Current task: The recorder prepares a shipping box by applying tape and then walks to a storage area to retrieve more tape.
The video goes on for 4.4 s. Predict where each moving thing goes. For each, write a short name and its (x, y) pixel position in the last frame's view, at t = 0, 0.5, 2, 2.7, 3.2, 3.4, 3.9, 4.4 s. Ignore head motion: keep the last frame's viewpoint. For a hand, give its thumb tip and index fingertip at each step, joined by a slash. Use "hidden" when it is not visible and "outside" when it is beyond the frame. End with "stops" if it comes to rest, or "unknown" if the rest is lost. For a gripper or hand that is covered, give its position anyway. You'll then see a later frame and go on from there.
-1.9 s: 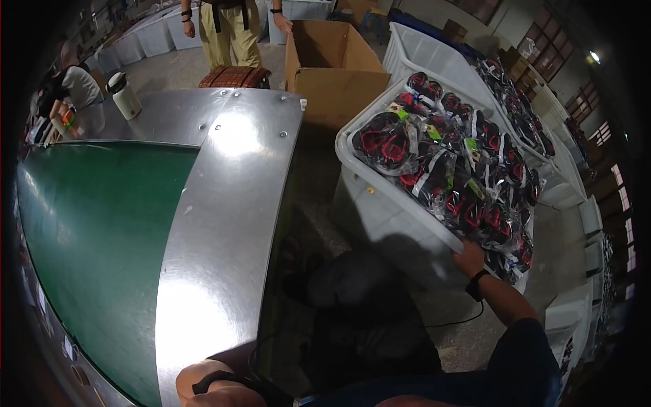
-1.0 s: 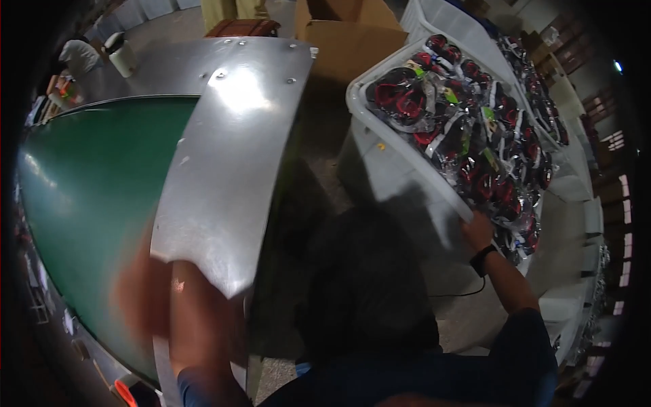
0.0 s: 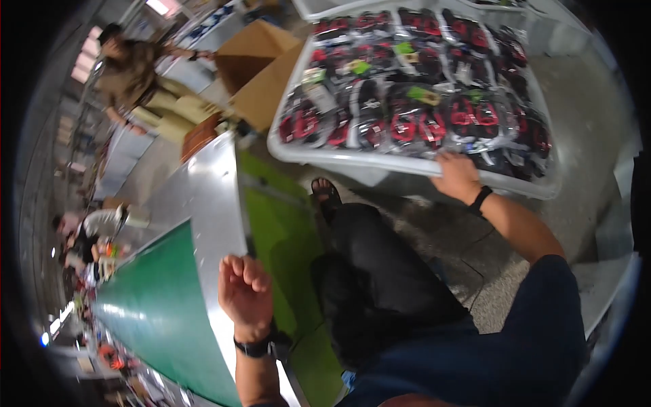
white plastic bin full of bagged shoes: (412, 102) (408, 80) (420, 88) (401, 104) (314, 111) stops
orange and blue tape dispenser: (210, 381) (210, 381) (210, 381) (210, 381) (210, 381) (210, 381) (207, 378) (138, 274)
left hand: (226, 257)/(240, 270) (296, 190)/(303, 197) (279, 143)/(294, 147) (339, 200)/(354, 205) (214, 320)/(221, 319) (210, 358)/(212, 360) (211, 374)/(210, 375) (157, 282)/(155, 275)
right hand: (440, 176)/(443, 160) (449, 200)/(452, 186) (485, 226)/(482, 213) (539, 189)/(538, 166) (414, 133)/(403, 121) (349, 163)/(346, 153) (222, 202)/(230, 200) (141, 281)/(130, 277)

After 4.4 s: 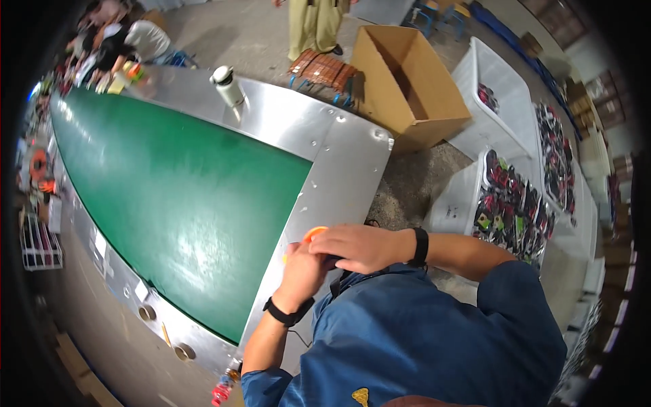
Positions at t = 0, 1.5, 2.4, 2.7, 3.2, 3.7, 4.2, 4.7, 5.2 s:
large open cardboard box: (409, 86) (409, 87) (387, 63) (382, 41) (381, 28) stops
orange and blue tape dispenser: (313, 240) (512, 114) (492, 59) (476, 49) (435, 8) (415, 7) (386, 21) (380, 38) (384, 36)
roll of clear packing tape: hidden (512, 115) hidden hidden hidden hidden hidden hidden (382, 36)
left hand: (332, 262)/(329, 249) (428, 128)/(416, 141) (400, 95)/(401, 96) (389, 61)/(391, 65) outside/(429, 6) (401, 5)/(404, 8) (370, 31)/(371, 34) (346, 36)/(347, 39) (351, 22)/(352, 23)
right hand: (341, 265)/(315, 248) (514, 135)/(515, 123) (500, 73)/(500, 67) (485, 62)/(484, 56) (446, 23)/(443, 19) (422, 10)/(418, 13) (392, 25)/(390, 27) (387, 41)/(387, 40) (390, 41)/(387, 36)

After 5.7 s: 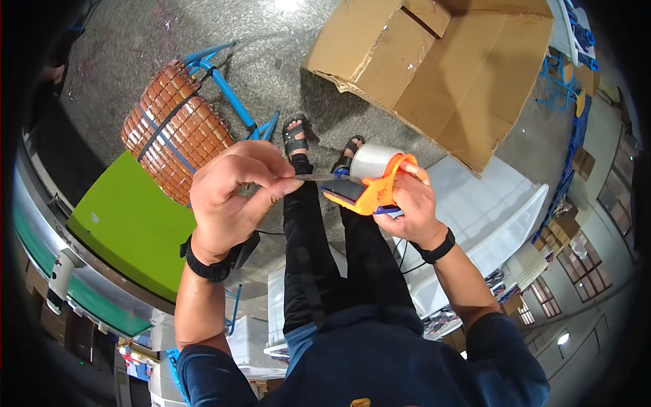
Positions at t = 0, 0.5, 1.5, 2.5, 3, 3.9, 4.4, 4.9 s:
large open cardboard box: (437, 66) (437, 66) (437, 66) (437, 66) (437, 75) (396, 44) (403, 27) (431, 20)
orange and blue tape dispenser: (371, 185) (358, 188) (363, 153) (378, 140) (383, 141) (448, 176) (493, 150) (493, 151)
left hand: (295, 185)/(270, 184) (301, 176)/(280, 176) (326, 23)/(318, 23) (332, 42)/(335, 40) (385, 126)/(383, 54) (297, 56)/(305, 44) (311, 26)/(320, 12) (467, 146)/(474, 130)
right hand: (381, 202)/(379, 190) (355, 217)/(378, 195) (354, 170)/(372, 156) (368, 158)/(390, 153) (371, 157)/(390, 145) (440, 193)/(450, 187) (484, 162)/(495, 155) (486, 163)/(496, 158)

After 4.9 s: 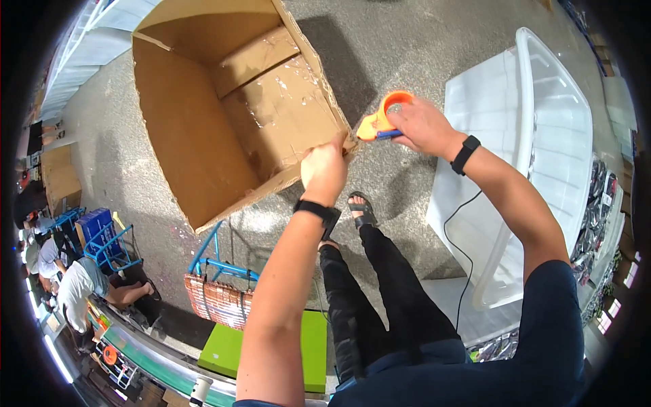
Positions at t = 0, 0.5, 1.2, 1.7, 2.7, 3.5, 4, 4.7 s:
large open cardboard box: (239, 112) (226, 144) (223, 136) (235, 129) (252, 145) (231, 133) (245, 143) (280, 185)
orange and blue tape dispenser: (384, 119) (309, 192) (346, 131) (338, 134) (385, 49) (369, 51) (319, 9) (264, 36)
left hand: (350, 157)/(340, 136) (267, 236)/(268, 236) (255, 213)/(233, 178) (272, 173)/(262, 175) (276, 242)/(261, 226) (358, 65)/(332, 71) (380, 89)/(354, 88) (382, 236)/(369, 222)
right hand: (396, 137)/(395, 119) (326, 202)/(323, 191) (364, 145)/(359, 128) (359, 146)/(352, 130) (398, 60)/(387, 45) (388, 53)/(378, 45) outside (269, 21)/(264, 20)

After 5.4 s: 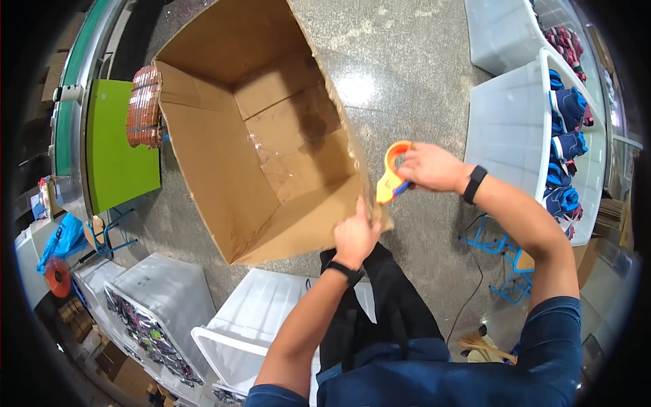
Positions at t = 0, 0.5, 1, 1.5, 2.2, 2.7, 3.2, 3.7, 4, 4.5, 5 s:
large open cardboard box: (270, 142) (259, 158) (251, 163) (257, 148) (257, 151) (253, 166) (258, 185) stops
orange and blue tape dispenser: (394, 173) (369, 195) (339, 230) (323, 232) (333, 146) (352, 145) (364, 152) (366, 163) (366, 172) (360, 152) (368, 155)
roll of clear packing tape: hidden hidden hidden hidden hidden (337, 143) (346, 150) (348, 165) (346, 175) (348, 150) hidden
left hand: (373, 220)/(358, 197) (359, 242)/(347, 218) (329, 265)/(322, 248) (311, 266)/(305, 257) (310, 246)/(305, 239) (315, 227)/(295, 209) (338, 211)/(326, 191) (345, 198)/(343, 196) (345, 200)/(342, 201) (331, 211)/(317, 191) (322, 195)/(311, 182)
right hand: (409, 185)/(411, 176) (384, 209)/(383, 197) (355, 235)/(353, 228) (341, 234)/(336, 226) (355, 146)/(350, 137) (372, 147)/(365, 136) (381, 143)/(371, 140) (381, 156)/(374, 152) (378, 159)/(373, 158) (379, 157)/(369, 138) (386, 167)/(382, 147)

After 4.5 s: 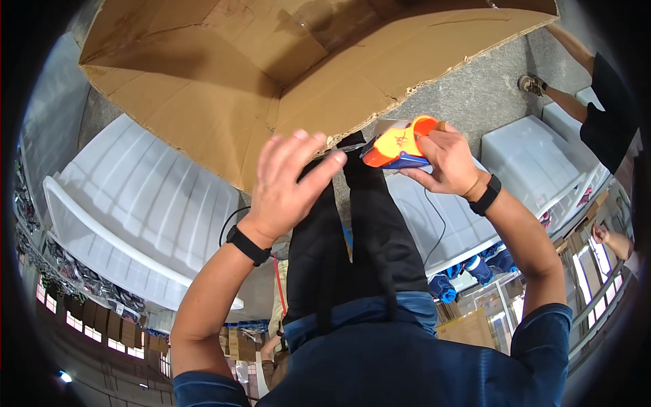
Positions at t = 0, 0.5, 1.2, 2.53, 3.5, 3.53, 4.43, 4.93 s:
large open cardboard box: (285, 66) (285, 66) (280, 66) outside stops
orange and blue tape dispenser: (399, 146) (402, 157) (367, 150) outside (231, 391) (230, 386) (240, 386) (242, 384)
roll of clear packing tape: (390, 128) hidden hidden outside (236, 389) (236, 388) (270, 382) (279, 377)
left hand: (320, 175)/(339, 152) (328, 148)/(336, 128) (337, 155)/(330, 155) outside (257, 399)/(216, 378) (255, 397)/(214, 380) (239, 386)/(264, 367) (243, 389)/(248, 358)
right hand: (408, 173)/(421, 150) (404, 185)/(422, 171) (364, 172)/(386, 160) outside (240, 402)/(215, 376) (234, 397)/(213, 372) (229, 402)/(210, 371) (235, 400)/(202, 365)

